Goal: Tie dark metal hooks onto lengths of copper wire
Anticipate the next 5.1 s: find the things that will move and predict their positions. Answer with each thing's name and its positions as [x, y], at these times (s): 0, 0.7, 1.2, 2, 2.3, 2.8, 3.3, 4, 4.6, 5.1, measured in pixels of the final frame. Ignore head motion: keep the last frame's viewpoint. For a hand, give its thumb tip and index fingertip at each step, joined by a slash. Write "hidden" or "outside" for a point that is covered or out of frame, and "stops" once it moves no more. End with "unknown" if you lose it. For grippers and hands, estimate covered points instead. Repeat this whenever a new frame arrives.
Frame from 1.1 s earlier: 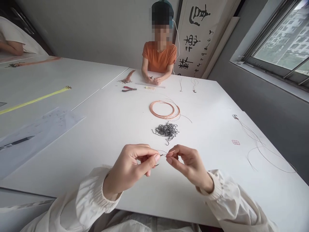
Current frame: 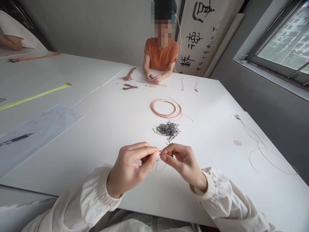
dark metal hook: [158, 157] [159, 160] [157, 156] [159, 163] [158, 157] [159, 162] [156, 157] [155, 159] [156, 161] [155, 158]
length of copper wire: [162, 161] [166, 164] [163, 167] [167, 170] [162, 167] [162, 156] [159, 168] [160, 174] [164, 172] [161, 175]
left hand: [157, 155]/[161, 161] [158, 158]/[163, 164] [155, 155]/[161, 159] [162, 158]/[164, 165] [159, 153]/[161, 162] [159, 157]/[157, 170] [154, 156]/[157, 163] [154, 157]/[159, 161] [154, 153]/[159, 164] [155, 156]/[158, 165]

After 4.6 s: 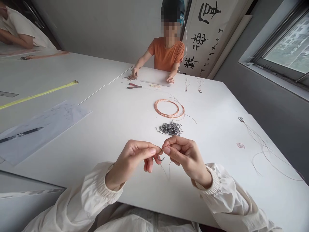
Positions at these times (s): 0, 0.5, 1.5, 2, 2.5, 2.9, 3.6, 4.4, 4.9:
dark metal hook: [160, 157] [159, 154] [159, 153] [163, 159] [160, 153] [161, 157] [159, 150] [157, 149] [160, 152]
length of copper wire: [168, 168] [165, 170] [167, 169] [170, 154] [166, 147] [170, 155] [166, 163] [163, 161] [161, 148]
left hand: [158, 149]/[163, 160] [159, 152]/[162, 160] [156, 154]/[160, 160] [161, 158]/[163, 165] [157, 153]/[161, 159] [159, 156]/[163, 160] [158, 149]/[162, 155] [156, 150]/[158, 158] [159, 151]/[159, 161]
right hand: [166, 149]/[165, 151] [166, 152]/[165, 152] [165, 157]/[164, 160] [164, 150]/[165, 153] [168, 156]/[162, 160] [162, 149]/[163, 151] [163, 145]/[163, 147] [164, 150]/[163, 152] [166, 146]/[164, 152]

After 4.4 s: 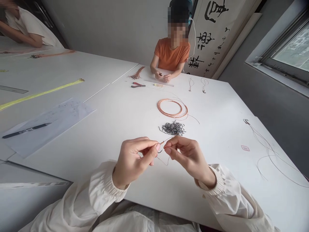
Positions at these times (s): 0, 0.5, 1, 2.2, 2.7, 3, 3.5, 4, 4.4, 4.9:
dark metal hook: [160, 148] [163, 151] [161, 150] [161, 153] [159, 150] [160, 147] [155, 144] [152, 137] [153, 141] [154, 141]
length of copper wire: [166, 159] [164, 146] [165, 158] [163, 162] [166, 160] [166, 153] [167, 134] [165, 134] [161, 143] [170, 131]
left hand: [159, 148]/[161, 156] [162, 149]/[162, 159] [159, 150]/[164, 155] [164, 147]/[164, 159] [164, 144]/[163, 158] [164, 141]/[162, 155] [161, 140]/[160, 151] [156, 133]/[157, 139] [159, 140]/[159, 146] [158, 140]/[159, 145]
right hand: [167, 149]/[166, 151] [169, 145]/[166, 150] [166, 147]/[167, 148] [170, 143]/[167, 148] [177, 139]/[171, 143] [179, 133]/[174, 138] [192, 124]/[186, 127] [193, 124]/[188, 128] [199, 124]/[193, 127] [219, 119]/[212, 121]

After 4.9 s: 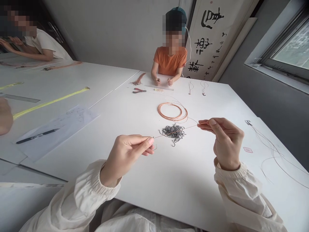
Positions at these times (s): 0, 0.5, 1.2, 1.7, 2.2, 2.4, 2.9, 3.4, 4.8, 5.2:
dark metal hook: [151, 143] [151, 145] [155, 138] [147, 133] [147, 136] [145, 138] [146, 134] [145, 136] [153, 158] [152, 156]
length of copper wire: [167, 134] [168, 135] [160, 143] [162, 141] [160, 141] [157, 142] [157, 145] [152, 147] [159, 152] [171, 143]
left hand: [154, 142]/[156, 147] [154, 144]/[155, 151] [159, 135]/[160, 144] [149, 131]/[152, 136] [147, 133]/[149, 143] [144, 132]/[147, 142] [148, 130]/[151, 136] [147, 130]/[148, 139] [158, 151]/[156, 164] [156, 150]/[152, 164]
right hand: [213, 121]/[207, 123] [220, 117]/[214, 120] [166, 155]/[166, 148] [184, 156]/[184, 161] [197, 157]/[193, 162] [184, 157]/[173, 151] [174, 153]/[165, 148] [161, 166]/[157, 155] [166, 144]/[171, 151] [196, 130]/[198, 134]

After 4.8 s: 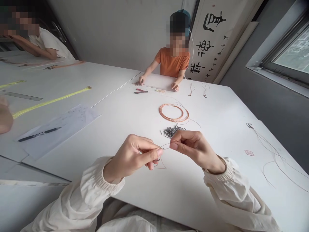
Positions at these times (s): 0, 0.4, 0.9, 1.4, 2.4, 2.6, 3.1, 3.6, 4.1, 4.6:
dark metal hook: [157, 159] [157, 156] [153, 155] [148, 154] [164, 162] [165, 162] [164, 169] [163, 158] [163, 152] [165, 158]
length of copper wire: [164, 153] [175, 144] [194, 135] [194, 134] [172, 162] [172, 164] [172, 168] [169, 159] [169, 159] [168, 163]
left hand: [163, 151]/[160, 165] [160, 151]/[156, 164] [156, 148]/[151, 161] [153, 149]/[150, 160] [165, 156]/[167, 164] [167, 160]/[167, 168] [167, 167]/[164, 180] [161, 162]/[171, 156] [158, 157]/[168, 155] [160, 159]/[168, 159]
right hand: [171, 145]/[175, 151] [200, 132]/[202, 136] [234, 121]/[235, 121] unknown

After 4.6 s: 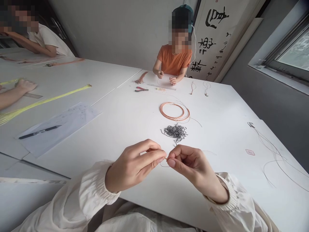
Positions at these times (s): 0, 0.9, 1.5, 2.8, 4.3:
dark metal hook: [164, 157] [163, 176] [165, 179] [163, 162] [160, 159]
length of copper wire: [167, 162] [169, 178] [174, 180] [190, 147] [190, 146]
left hand: [158, 159]/[167, 158] [165, 178]/[160, 186] [163, 181]/[158, 190] [162, 165]/[167, 166] [162, 164]/[166, 159]
right hand: [170, 161]/[172, 165] [173, 188]/[180, 189] [191, 166]/[199, 180] [172, 164]/[173, 171] [169, 159]/[171, 167]

